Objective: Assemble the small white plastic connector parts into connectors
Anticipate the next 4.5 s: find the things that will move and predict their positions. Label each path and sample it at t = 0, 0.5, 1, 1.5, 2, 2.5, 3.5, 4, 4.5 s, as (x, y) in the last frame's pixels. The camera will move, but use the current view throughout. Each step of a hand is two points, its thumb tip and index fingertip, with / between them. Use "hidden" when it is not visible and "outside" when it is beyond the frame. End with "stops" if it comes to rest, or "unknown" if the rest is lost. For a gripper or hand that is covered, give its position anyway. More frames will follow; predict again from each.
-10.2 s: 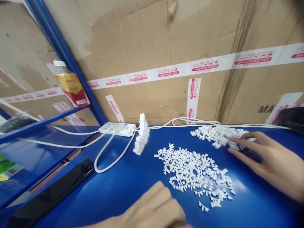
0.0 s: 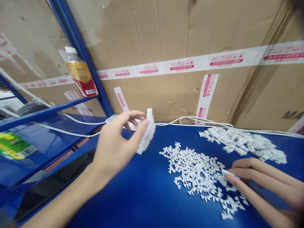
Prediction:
left hand: (150, 124)/(147, 121) (136, 104)/(139, 111) (131, 104)/(137, 104) (135, 109)/(139, 107) (140, 111)/(144, 108) (143, 111)/(146, 109) (143, 108)/(149, 105) stops
right hand: (233, 180)/(228, 175) (229, 183)/(220, 169) unknown

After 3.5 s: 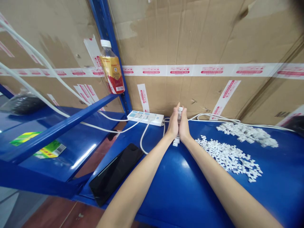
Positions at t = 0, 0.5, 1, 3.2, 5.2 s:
stack of assembled white connectors: (179, 125) (178, 126) (178, 126) (178, 127) (186, 123)
left hand: (182, 107)/(183, 104) (180, 107)/(182, 104) (180, 107)/(179, 103) (179, 111)/(180, 109) (179, 108)/(175, 108)

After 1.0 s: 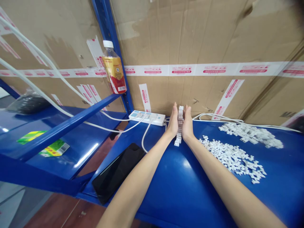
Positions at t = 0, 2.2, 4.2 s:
stack of assembled white connectors: (180, 126) (180, 127) (188, 123)
right hand: (182, 109)/(182, 105) (181, 113)/(181, 111) unknown

